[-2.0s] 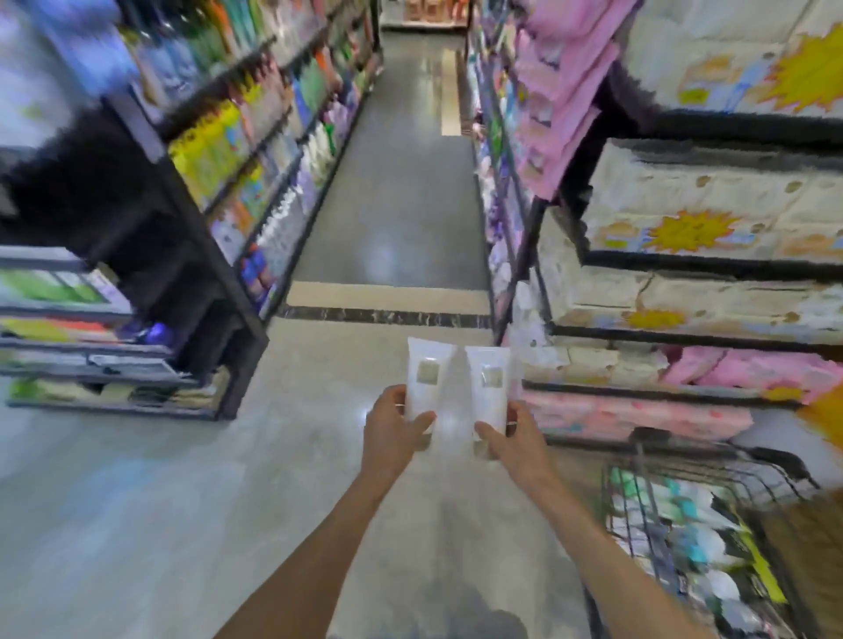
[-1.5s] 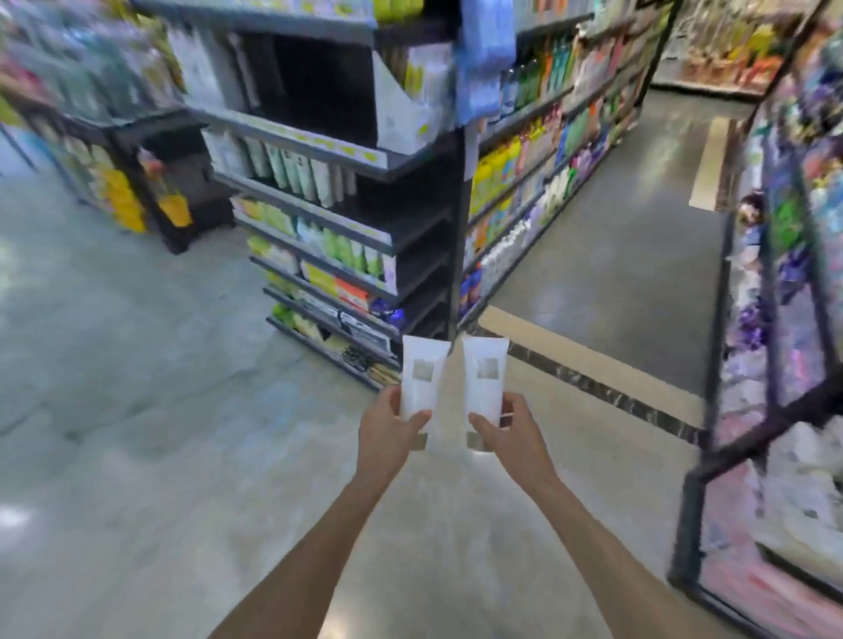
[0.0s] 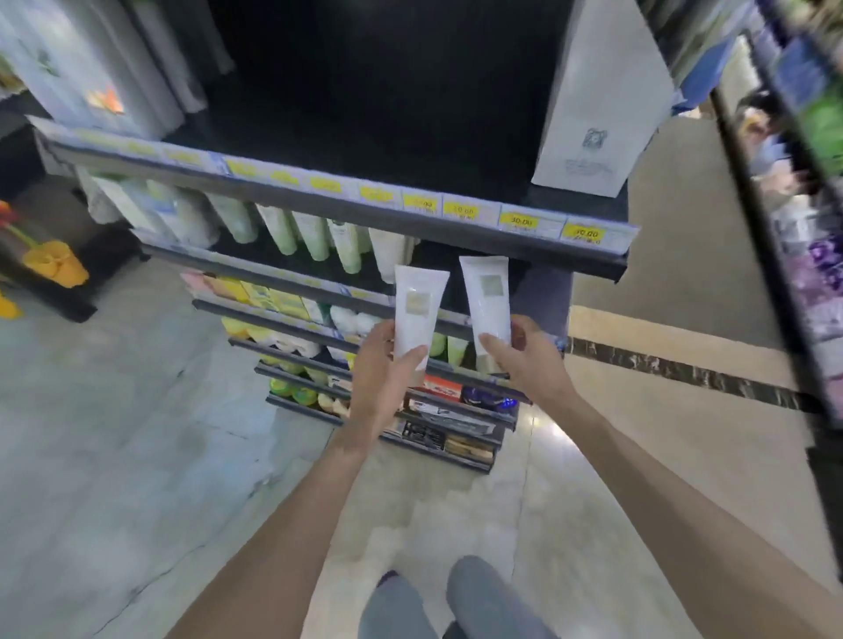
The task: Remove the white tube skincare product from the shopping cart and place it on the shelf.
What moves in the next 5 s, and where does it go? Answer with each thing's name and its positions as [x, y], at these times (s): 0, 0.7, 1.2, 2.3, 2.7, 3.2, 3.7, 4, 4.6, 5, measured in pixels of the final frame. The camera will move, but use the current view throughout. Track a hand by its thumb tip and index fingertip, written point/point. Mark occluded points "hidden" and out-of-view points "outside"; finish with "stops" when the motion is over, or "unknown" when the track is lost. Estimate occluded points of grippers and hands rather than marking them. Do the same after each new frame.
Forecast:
white tube with gold cap: [489, 310] [452, 247] [452, 232] [428, 239] [428, 239] hidden hidden hidden hidden hidden
white tube with gold cap: [416, 316] [400, 291] [398, 295] [414, 287] [442, 266] [438, 245] [443, 236] [444, 233] [441, 256] [441, 256]
left hand: [422, 347]/[404, 325] [407, 316]/[387, 289] [407, 322]/[389, 292] [419, 316]/[403, 283] [388, 312]/[385, 288] [387, 316]/[384, 292] [385, 317]/[385, 294] [386, 317]/[384, 294] [406, 337]/[401, 299] [536, 423]/[530, 371]
right hand: [484, 334]/[495, 322] [443, 260]/[464, 246] [438, 250]/[462, 223] [419, 296]/[419, 275] [454, 256]/[449, 250] [442, 250]/[451, 230] [441, 264]/[455, 244] [443, 263]/[456, 243] [460, 326]/[489, 278] [580, 445]/[632, 382]

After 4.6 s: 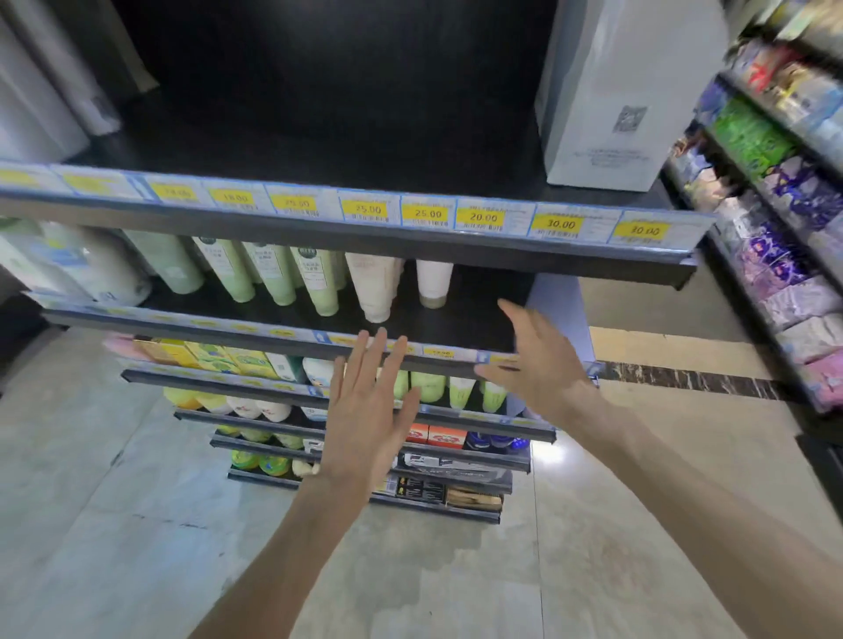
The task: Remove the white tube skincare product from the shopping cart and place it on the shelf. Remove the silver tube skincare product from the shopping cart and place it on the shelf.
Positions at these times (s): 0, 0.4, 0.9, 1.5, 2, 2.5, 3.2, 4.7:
left hand: [412, 387]/[400, 340] [620, 486]/[592, 414] outside unknown
right hand: [478, 364]/[503, 302] [682, 507]/[724, 410] outside unknown

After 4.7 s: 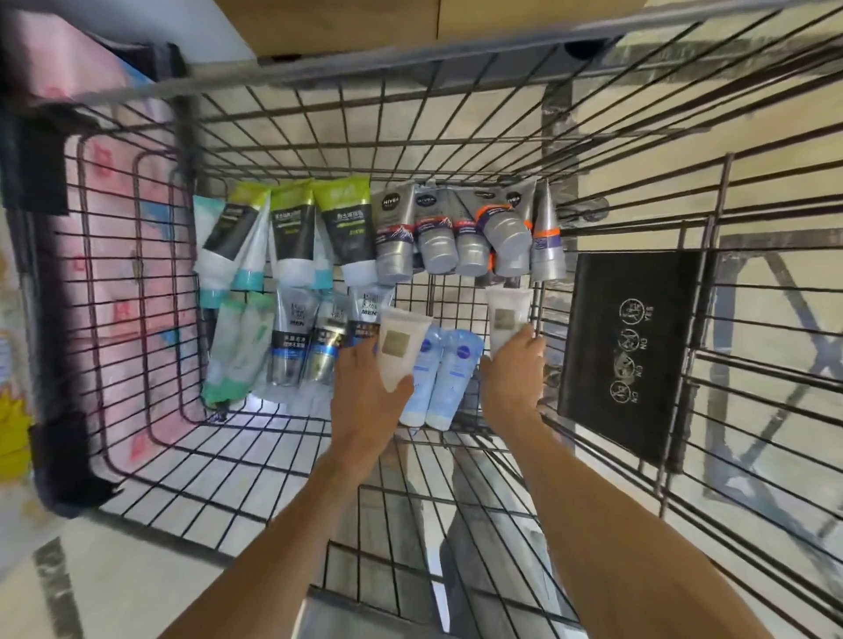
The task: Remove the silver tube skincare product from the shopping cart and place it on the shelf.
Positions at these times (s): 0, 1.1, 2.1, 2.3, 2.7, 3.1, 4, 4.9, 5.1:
white tube with gold cap: [399, 348] [348, 395] hidden hidden outside outside outside outside outside
white tube with gold cap: [506, 323] [524, 377] outside outside outside outside outside outside outside
left hand: [407, 378]/[382, 343] [385, 429]/[324, 401] outside outside outside outside outside outside outside
right hand: [490, 360]/[529, 332] [491, 432]/[537, 404] outside outside outside outside outside outside outside

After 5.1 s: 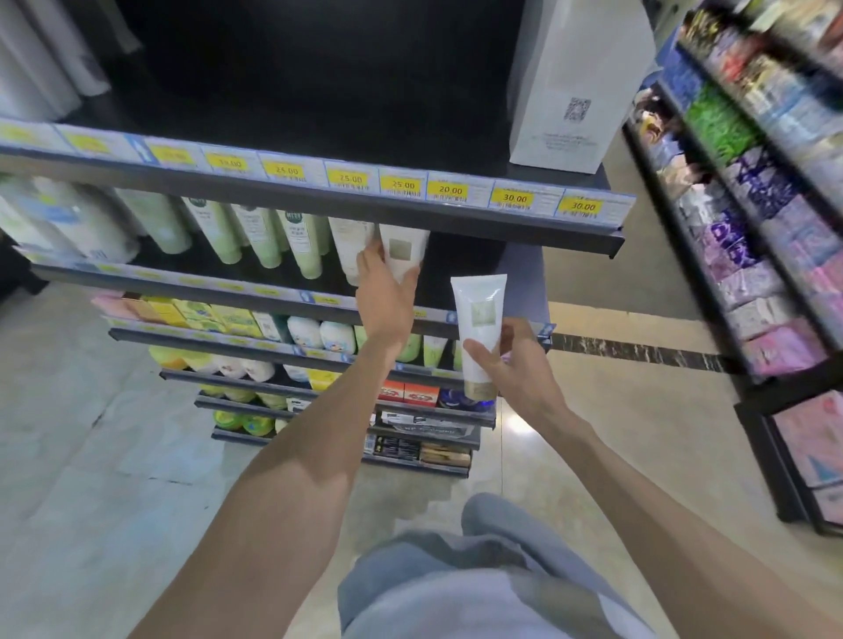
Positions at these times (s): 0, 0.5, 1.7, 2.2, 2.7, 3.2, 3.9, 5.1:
white tube with gold cap: [402, 257] [404, 252] [401, 255] [401, 255] [401, 255] [401, 255] [401, 255] [421, 249]
white tube with gold cap: [479, 332] [471, 324] [455, 273] [468, 252] [434, 264] [416, 260] [406, 261] [387, 257]
left hand: [412, 267]/[381, 246] [418, 274]/[384, 253] [405, 321]/[390, 299] [404, 317]/[389, 300] [394, 304]/[382, 288] [397, 291]/[383, 275] [398, 290]/[382, 267] [395, 285]/[370, 264]
right hand: [470, 341]/[493, 325] [463, 333]/[489, 319] [449, 263]/[461, 267] [456, 257]/[478, 247] [419, 280]/[442, 258] [413, 285]/[427, 260] [403, 285]/[417, 263] [415, 252]/[419, 246]

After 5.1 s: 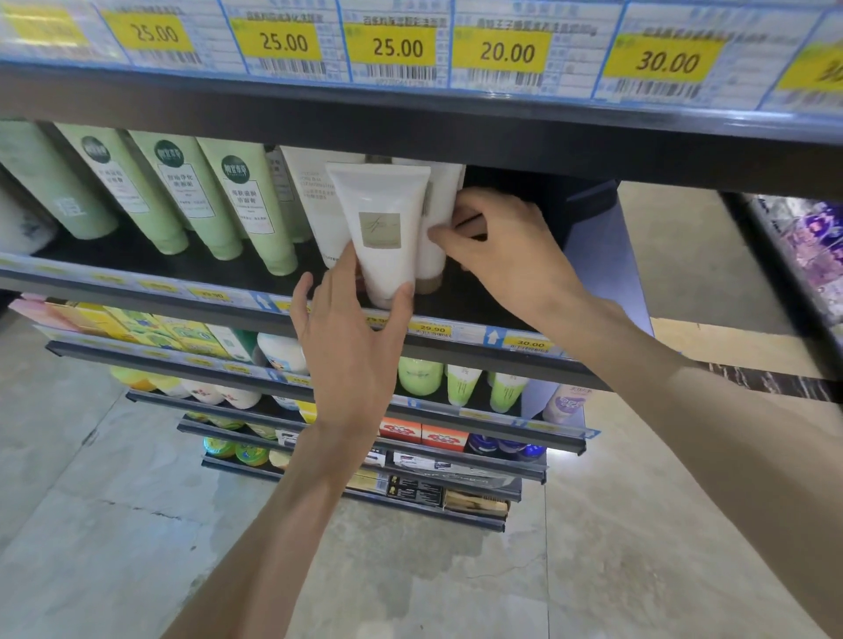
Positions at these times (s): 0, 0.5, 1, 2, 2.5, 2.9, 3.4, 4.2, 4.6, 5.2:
white tube with gold cap: [383, 235] [397, 230] [416, 215] [416, 214] [414, 232] [414, 232] [414, 232] hidden hidden hidden
left hand: [398, 283]/[360, 250] [420, 278]/[377, 256] [434, 263]/[391, 242] [422, 261]/[398, 261] [381, 323]/[351, 274] [403, 561]/[369, 415] unknown
right hand: [432, 230]/[440, 222] [425, 247]/[443, 212] [436, 229]/[449, 188] [445, 246]/[449, 222] [459, 285]/[484, 226] [533, 534]/[592, 361] unknown

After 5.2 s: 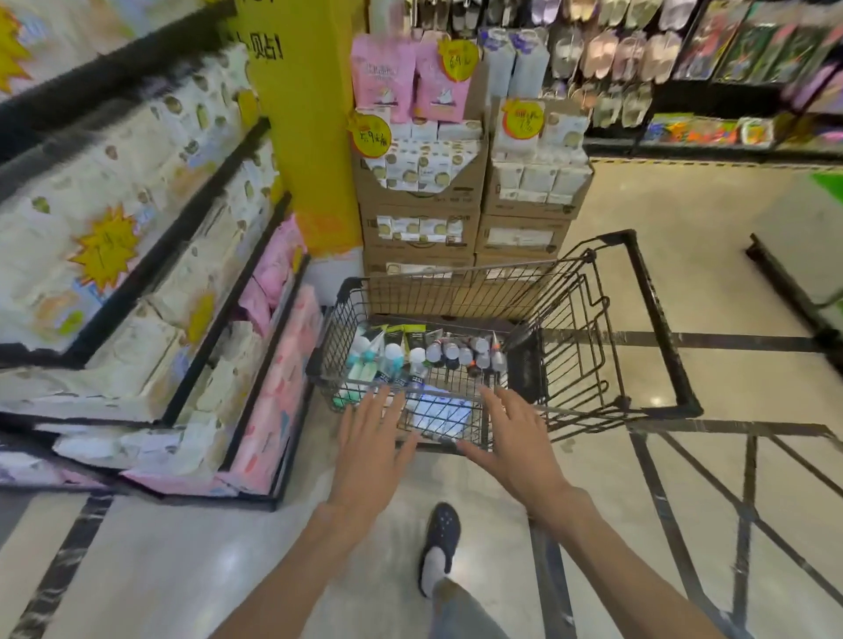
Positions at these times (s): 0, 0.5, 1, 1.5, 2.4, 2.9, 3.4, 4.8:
silver Nivea tube with orange stripe: [481, 348] [481, 348] [481, 348] [481, 348] [464, 331] [437, 329] [438, 334] [409, 315]
silver Nivea tube with orange stripe: [498, 353] [498, 353] [498, 353] [498, 353] [498, 353] [492, 346] [491, 356] [461, 324]
left hand: [414, 429]/[400, 392] [401, 321]/[388, 324] [414, 320]/[407, 310] [468, 330]/[463, 325] [472, 340]/[462, 334] [445, 337]/[436, 328] [445, 341]/[435, 335] [414, 326]/[408, 317]
right hand: [458, 439]/[485, 383] [443, 338]/[464, 310] [444, 321]/[465, 306] [472, 346]/[491, 332] [482, 351]/[500, 343] [489, 351]/[499, 347] [488, 350]/[498, 347] [452, 320]/[463, 314]

